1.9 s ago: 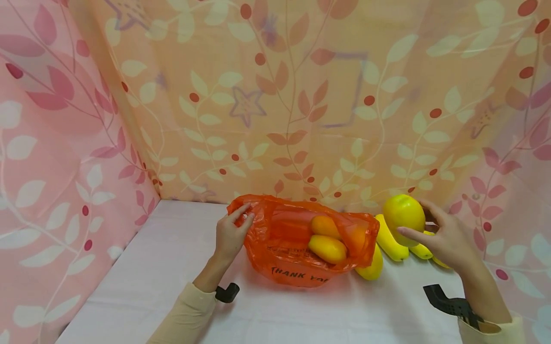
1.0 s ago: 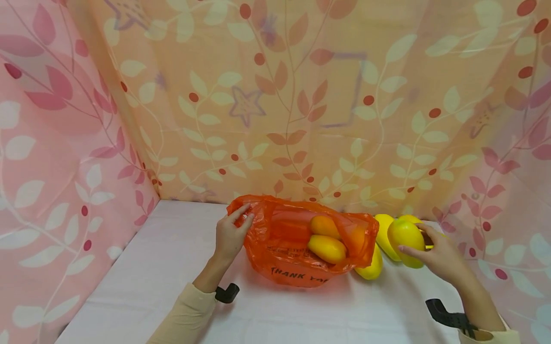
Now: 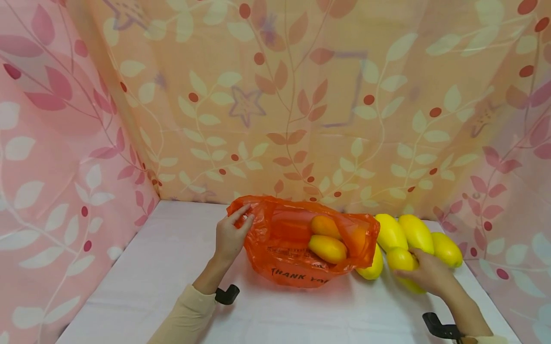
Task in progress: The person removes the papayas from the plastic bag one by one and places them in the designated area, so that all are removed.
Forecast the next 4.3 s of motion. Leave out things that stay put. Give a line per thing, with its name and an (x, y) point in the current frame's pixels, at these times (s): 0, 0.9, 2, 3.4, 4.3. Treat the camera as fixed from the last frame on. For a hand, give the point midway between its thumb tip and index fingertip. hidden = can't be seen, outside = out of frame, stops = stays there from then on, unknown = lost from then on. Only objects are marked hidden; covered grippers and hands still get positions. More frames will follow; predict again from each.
right hand: (402, 261) (397, 271) (410, 245) (345, 218) (321, 226)

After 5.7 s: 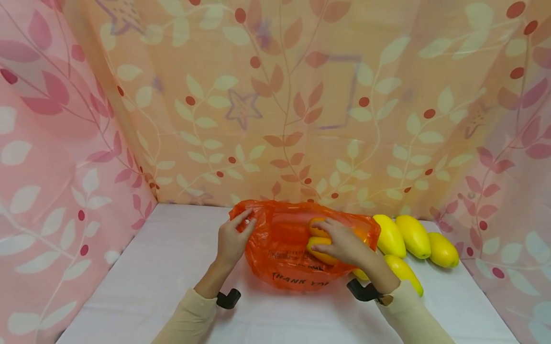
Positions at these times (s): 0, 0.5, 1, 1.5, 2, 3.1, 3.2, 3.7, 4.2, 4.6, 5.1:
yellow papaya: (325, 250) (324, 250) (323, 250) (319, 252) (317, 254) (312, 248) (311, 246) (310, 239) (311, 235) (312, 233) (315, 229)
right hand: (310, 239) (309, 245) (313, 249) (314, 254) (314, 258) (308, 248) (307, 246) (306, 240) (308, 236) (310, 234) (313, 231)

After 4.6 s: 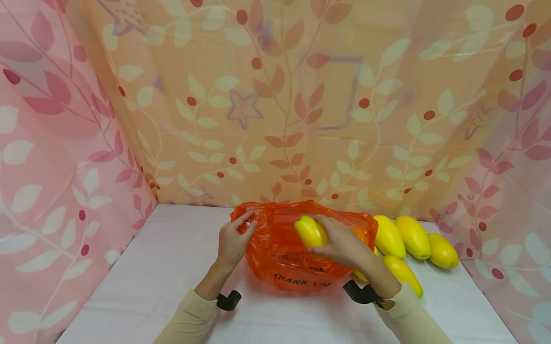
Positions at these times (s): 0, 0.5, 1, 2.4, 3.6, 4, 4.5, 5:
yellow papaya: (313, 233) (316, 229) (328, 224) (405, 232) (435, 257) (437, 268) (433, 277) (429, 277)
right hand: (310, 234) (313, 231) (326, 224) (408, 230) (439, 252) (439, 263) (435, 273) (432, 274)

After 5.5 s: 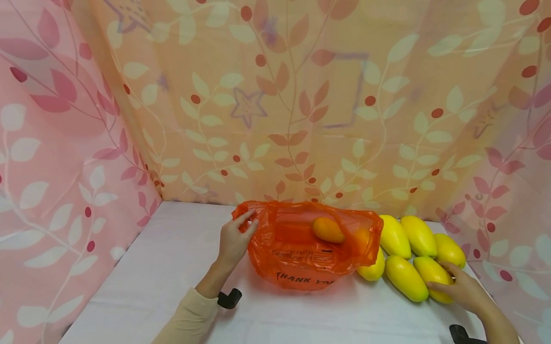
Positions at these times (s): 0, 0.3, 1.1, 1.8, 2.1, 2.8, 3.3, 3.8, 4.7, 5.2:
right hand: (435, 275) (435, 274) (441, 251) (401, 221) (377, 217) (317, 220) (304, 225) (306, 227) (318, 230) (319, 230)

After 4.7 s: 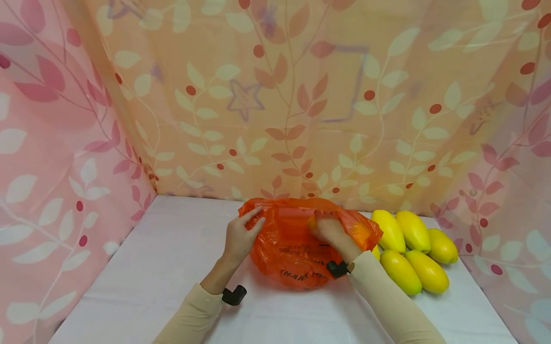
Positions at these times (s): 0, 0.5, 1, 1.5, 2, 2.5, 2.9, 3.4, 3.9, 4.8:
yellow papaya: (321, 226) (318, 227) (315, 228) (306, 229) (308, 226) (310, 222) (312, 218) (316, 213) (330, 203) (385, 192)
right hand: (315, 225) (316, 225) (313, 227) (306, 232) (305, 227) (305, 223) (308, 218) (311, 213) (326, 201) (384, 187)

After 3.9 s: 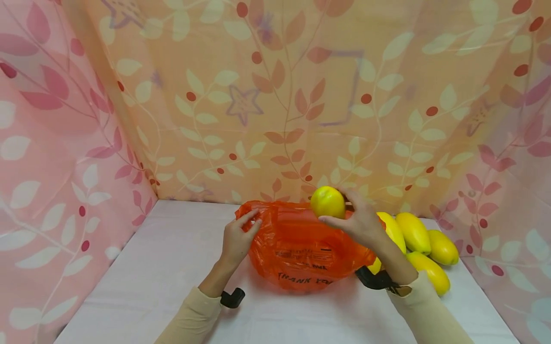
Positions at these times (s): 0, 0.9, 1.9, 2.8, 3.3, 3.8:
yellow papaya: (328, 204) (382, 193) (431, 206) (467, 259) (468, 280) hidden
right hand: (324, 203) (382, 188) (434, 200) (474, 252) (471, 271) unknown

